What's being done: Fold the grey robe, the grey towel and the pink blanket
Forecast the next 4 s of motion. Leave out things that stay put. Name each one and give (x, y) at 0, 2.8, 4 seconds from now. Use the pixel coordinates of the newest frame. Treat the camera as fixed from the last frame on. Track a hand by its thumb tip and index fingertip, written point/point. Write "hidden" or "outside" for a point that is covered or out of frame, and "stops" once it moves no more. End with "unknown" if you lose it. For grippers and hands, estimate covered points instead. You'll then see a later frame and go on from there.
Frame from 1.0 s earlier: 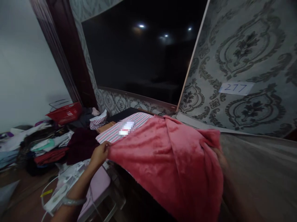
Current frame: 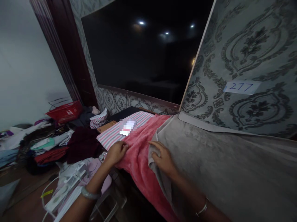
pink fleece blanket: (139, 157) outside outside
left hand: (125, 146)/(126, 147) (208, 123)/(204, 117) (206, 121)/(207, 113)
right hand: (153, 155)/(146, 144) outside outside

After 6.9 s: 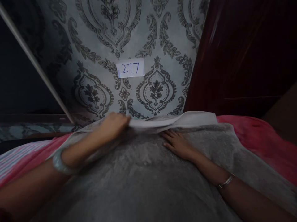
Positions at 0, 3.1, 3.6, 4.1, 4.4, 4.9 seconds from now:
grey fleece robe with pale trim: (148, 176) (160, 170) (157, 170) (157, 187) (148, 204) outside
left hand: (126, 123)/(128, 125) (127, 137)/(126, 128) unknown
right hand: (164, 144)/(160, 135) (223, 112)/(223, 112) (208, 129)/(209, 120) (278, 180)/(270, 170) outside unknown

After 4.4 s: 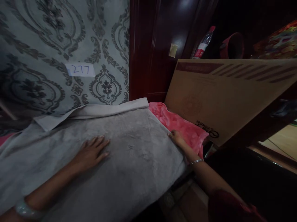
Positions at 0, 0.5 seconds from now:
grey fleece robe with pale trim: (109, 160) (101, 169)
left hand: (105, 153)/(108, 141) (102, 159)/(102, 146)
right hand: (169, 134)/(169, 134) (178, 141)/(180, 147)

